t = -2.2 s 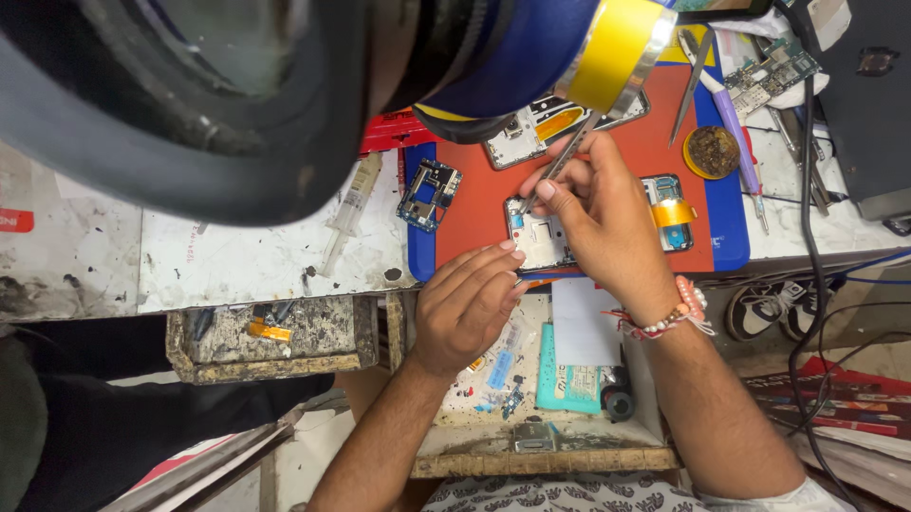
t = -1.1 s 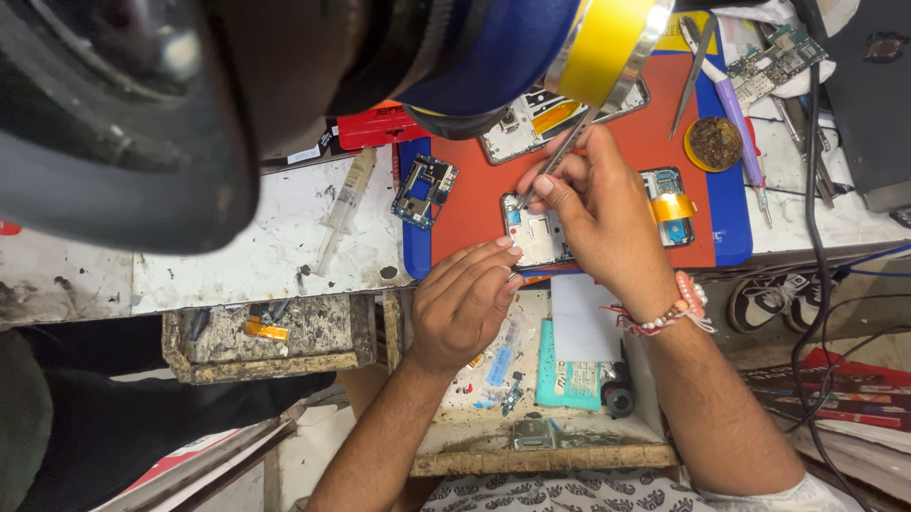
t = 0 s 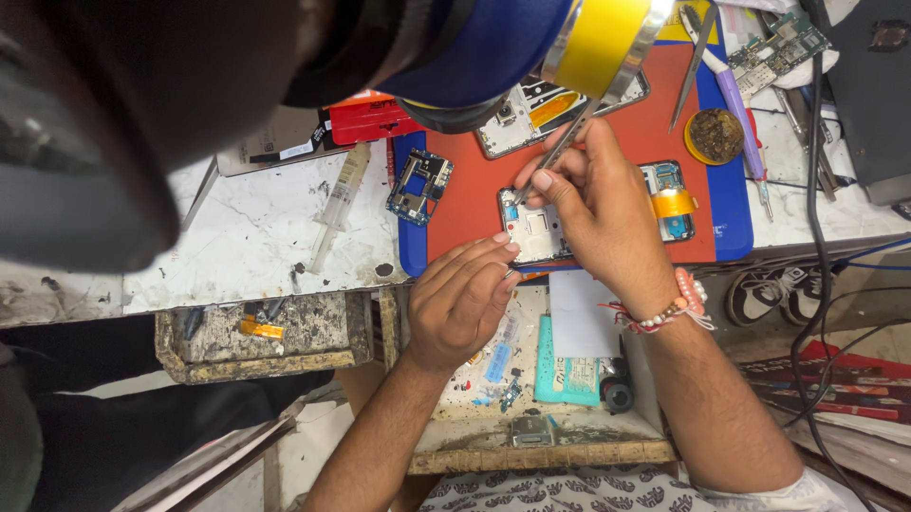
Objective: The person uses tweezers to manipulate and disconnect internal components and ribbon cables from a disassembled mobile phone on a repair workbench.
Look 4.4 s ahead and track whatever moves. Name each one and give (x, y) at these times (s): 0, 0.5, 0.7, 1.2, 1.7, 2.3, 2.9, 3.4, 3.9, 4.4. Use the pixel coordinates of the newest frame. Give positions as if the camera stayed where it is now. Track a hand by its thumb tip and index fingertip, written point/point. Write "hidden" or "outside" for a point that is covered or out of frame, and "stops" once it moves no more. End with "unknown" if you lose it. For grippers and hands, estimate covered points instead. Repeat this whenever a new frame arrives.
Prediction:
metal tweezers: (561, 145) (561, 145) (562, 143) (562, 144) (562, 143) (563, 145) (818, 43) (791, 54) (828, 62) (815, 214)
small blue protective film: (511, 213) (511, 213) (511, 213) (511, 213) (511, 213) (513, 211) (679, 112) (679, 116) (722, 59) hidden
right hand: (543, 171)/(548, 144) (543, 172)/(548, 147) (543, 173)/(551, 144) (543, 174)/(551, 145) (542, 173)/(550, 151) (538, 174)/(546, 152) (740, 76)/(779, 62) (724, 75)/(762, 66) (764, 70)/(794, 66) (803, 214)/(822, 210)

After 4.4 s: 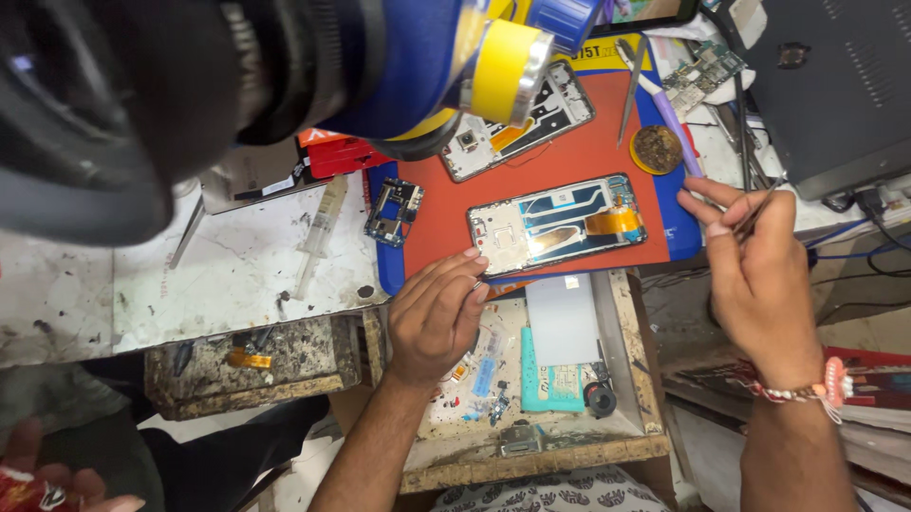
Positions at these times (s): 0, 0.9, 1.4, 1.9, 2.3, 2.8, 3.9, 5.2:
metal tweezers: (740, 216) (698, 137) stops
tiny phone speaker component: hidden (498, 308) (497, 317) (475, 238) (472, 234) hidden hidden (467, 229)
left hand: (487, 281)/(474, 276) (492, 314)/(485, 313) (494, 322)/(490, 323) (496, 289)/(478, 271) (490, 285)/(478, 270) (491, 285)/(478, 271) (489, 285)/(479, 268) (502, 285)/(477, 245)
right hand: (726, 217)/(740, 212) (516, 325)/(512, 290) (512, 333)/(509, 315) (488, 240)/(489, 228) (486, 241)/(482, 231) (484, 245)/(484, 234) (506, 272)/(481, 238) (500, 253)/(475, 229)

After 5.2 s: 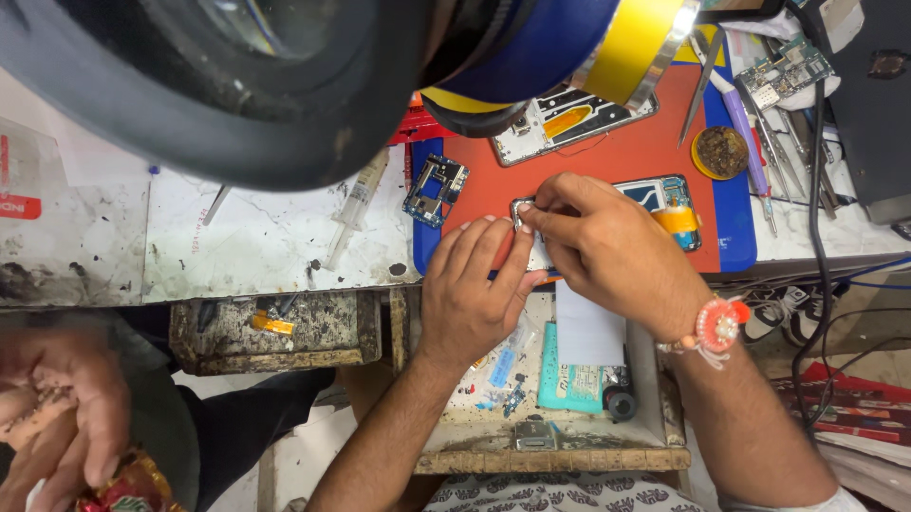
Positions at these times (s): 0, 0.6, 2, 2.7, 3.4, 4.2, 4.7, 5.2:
phone frame with blue lining and orange ribbon: (605, 222) (605, 222) (581, 252) (580, 251) (574, 255) (582, 237) (579, 226) (602, 223)
tiny phone speaker component: (520, 213) (534, 215) (619, 183) (615, 186) (614, 190) hidden hidden hidden
left hand: (545, 276)/(524, 231) (545, 281)/(549, 246) (610, 194)/(611, 164) (614, 201)/(614, 177) (610, 197)/(610, 181) (589, 175)/(585, 160) (541, 168)/(532, 137) (540, 271)/(495, 205)
right hand: (550, 242)/(526, 215) (590, 203)/(575, 173) (630, 200)/(610, 195) (622, 203)/(606, 198) (622, 210)/(601, 208) (638, 202)/(630, 151) (574, 316)/(669, 222) (658, 267)/(632, 145)

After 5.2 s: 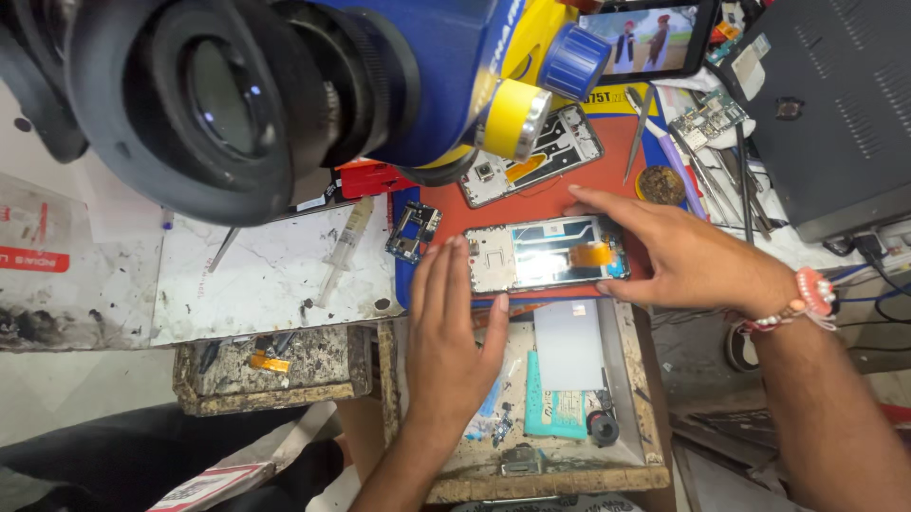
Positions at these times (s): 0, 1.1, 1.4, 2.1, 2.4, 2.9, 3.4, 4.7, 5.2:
metal tweezers: (706, 176) (706, 176) (706, 176) (706, 176) (706, 176) (706, 176) (706, 176) (706, 176) (739, 144)
phone frame with black and silver lining: (530, 158) (532, 168) (531, 169) (556, 174) (554, 165) (564, 162) (539, 332) (554, 387) (545, 388)
left hand: (501, 300)/(456, 244) (508, 300)/(476, 253) (508, 300)/(479, 256) (511, 299)/(481, 256) (512, 296)/(480, 257) (516, 298)/(463, 246) (530, 354)/(535, 290) (554, 374)/(555, 320) (544, 373)/(556, 317)
right hand: (608, 292)/(574, 188) (565, 182)/(559, 161) (573, 180)/(570, 170) (619, 176)/(625, 171) (625, 167)/(623, 161) (630, 188)/(612, 158) (575, 395)/(566, 370) (734, 226)/(741, 220) (745, 193)/(759, 206)

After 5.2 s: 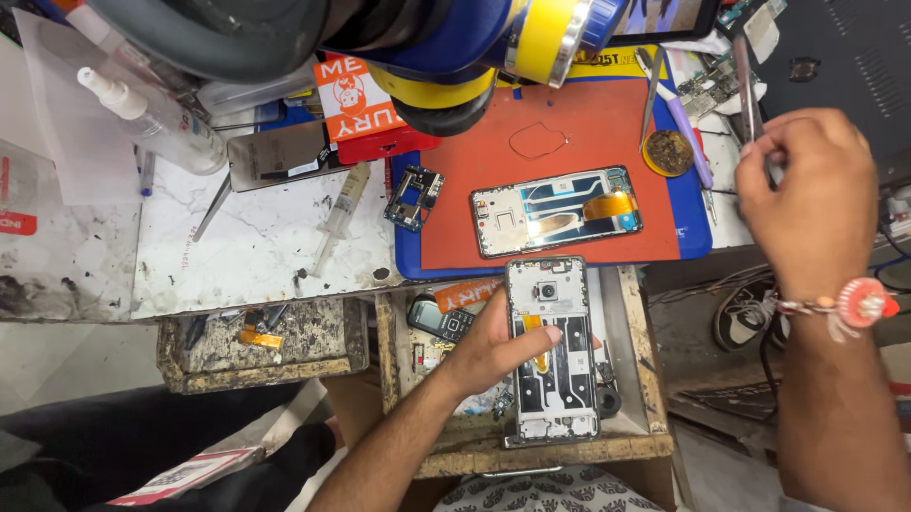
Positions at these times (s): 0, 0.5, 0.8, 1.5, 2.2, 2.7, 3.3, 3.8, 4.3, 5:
metal tweezers: (749, 100) (710, 297) (653, 354) (630, 341) (596, 349) (587, 340) (580, 341) (579, 347) stops
phone frame with black and silver lining: (551, 350) (567, 373) (572, 386) (563, 396) (543, 400) (536, 385) stops
left hand: (551, 335)/(561, 280) (572, 363)/(581, 274) (575, 362)/(588, 288) (573, 348)/(594, 302) (566, 353)/(588, 320) (574, 360)/(585, 321) (572, 354)/(582, 320) (570, 353)/(579, 318) stops
right hand: (752, 151)/(766, 163) (671, 322)/(728, 260) (609, 345)/(622, 325) (598, 353)/(605, 331) (601, 367)/(582, 341) (588, 356)/(591, 341) (574, 361)/(584, 344) (568, 365)/(580, 349) (574, 358)/(576, 347) (583, 353)/(579, 339)

